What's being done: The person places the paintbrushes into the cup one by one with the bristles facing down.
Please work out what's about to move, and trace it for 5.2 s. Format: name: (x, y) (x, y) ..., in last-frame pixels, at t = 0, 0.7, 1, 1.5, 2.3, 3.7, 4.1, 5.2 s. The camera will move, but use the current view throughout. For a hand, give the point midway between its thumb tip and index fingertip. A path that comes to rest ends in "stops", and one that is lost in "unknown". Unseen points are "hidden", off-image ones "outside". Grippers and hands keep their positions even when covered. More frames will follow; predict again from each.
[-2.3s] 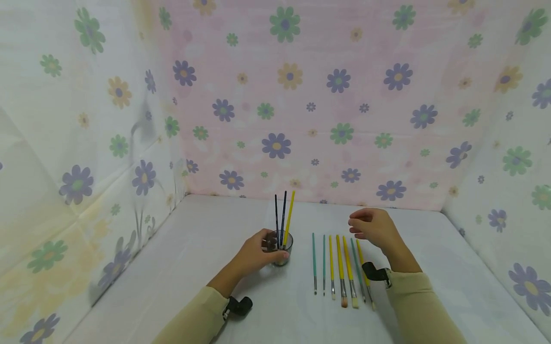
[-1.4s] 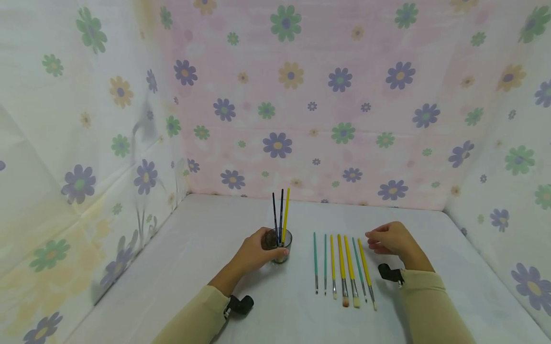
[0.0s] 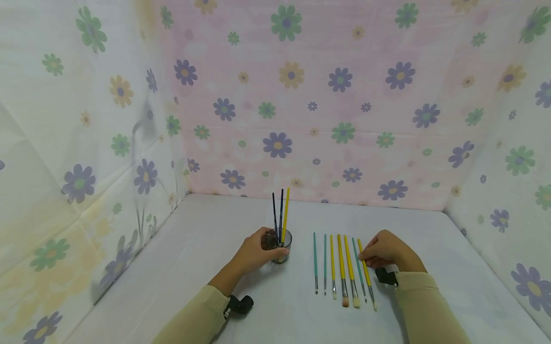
clear glass cup: (279, 247) (279, 247) (279, 247) (278, 247) (279, 248) (281, 251) (284, 253) (290, 259)
slim yellow paintbrush: (367, 273) (367, 272) (366, 269) (364, 262) (362, 247) (350, 226) (341, 220) (321, 225)
left hand: (276, 241) (276, 241) (276, 241) (276, 242) (277, 242) (279, 244) (281, 245) (288, 252)
right hand: (357, 256) (358, 255) (358, 252) (358, 243) (356, 228) (348, 210) (342, 206) (322, 212)

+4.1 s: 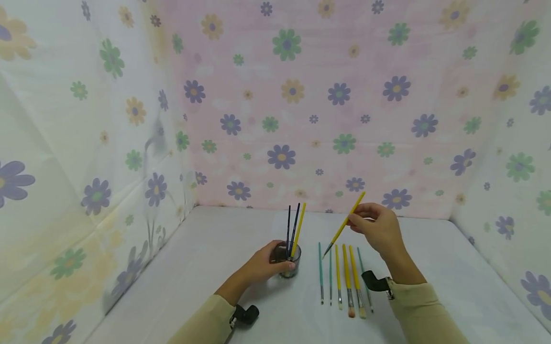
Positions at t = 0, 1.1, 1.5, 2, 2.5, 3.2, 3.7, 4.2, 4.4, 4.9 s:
slim yellow paintbrush: (343, 226) (323, 231) (316, 237) (310, 243) (309, 243) (300, 237) stops
right hand: (344, 213) (324, 220) (317, 226) (310, 234) (309, 237) (312, 234) (320, 230) (330, 229) (336, 232) (349, 235)

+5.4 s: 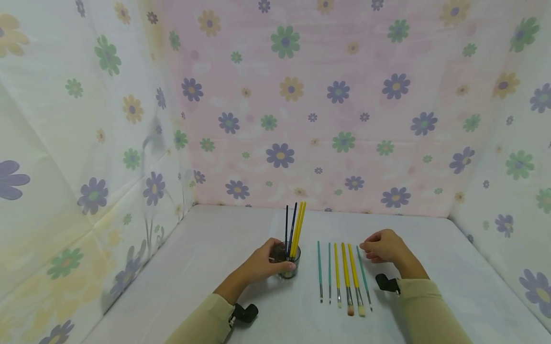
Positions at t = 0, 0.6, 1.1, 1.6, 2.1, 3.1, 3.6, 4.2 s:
thin teal paintbrush: (364, 278) (364, 278) (364, 277) (364, 276) (365, 275) (358, 259) (353, 248) (349, 239)
right hand: (358, 244) (357, 259) (356, 262) (357, 263) (359, 260) (353, 240) (348, 229) (346, 223)

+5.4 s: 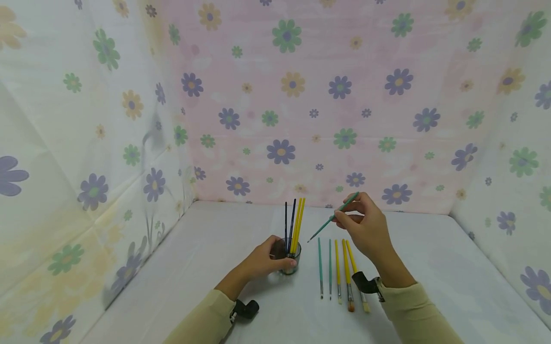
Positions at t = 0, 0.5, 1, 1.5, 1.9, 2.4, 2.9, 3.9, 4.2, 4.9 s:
thin teal paintbrush: (332, 218) (315, 229) (310, 235) (305, 239) stops
right hand: (333, 210) (316, 218) (308, 224) (306, 227) (310, 227) (334, 237) (358, 246) (363, 254) (361, 255) (350, 258)

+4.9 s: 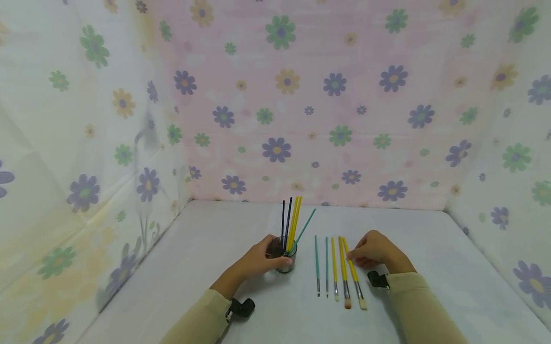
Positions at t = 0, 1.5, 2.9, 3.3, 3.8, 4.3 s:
yellow paintbrush with wide pale bristles: (354, 273) (356, 272) (353, 245) (348, 236) (342, 224) (333, 216)
right hand: (346, 256) (349, 254) (349, 227) (346, 218) (340, 210) (333, 206)

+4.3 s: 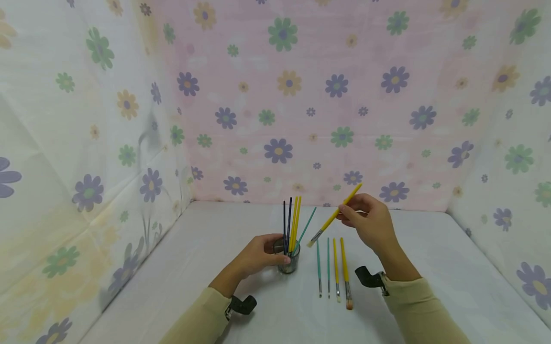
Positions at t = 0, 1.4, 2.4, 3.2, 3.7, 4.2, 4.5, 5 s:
yellow paintbrush with wide pale bristles: (335, 216) (308, 234) stops
right hand: (334, 206) (309, 221) (313, 221) (337, 222) (344, 241) (341, 252) stops

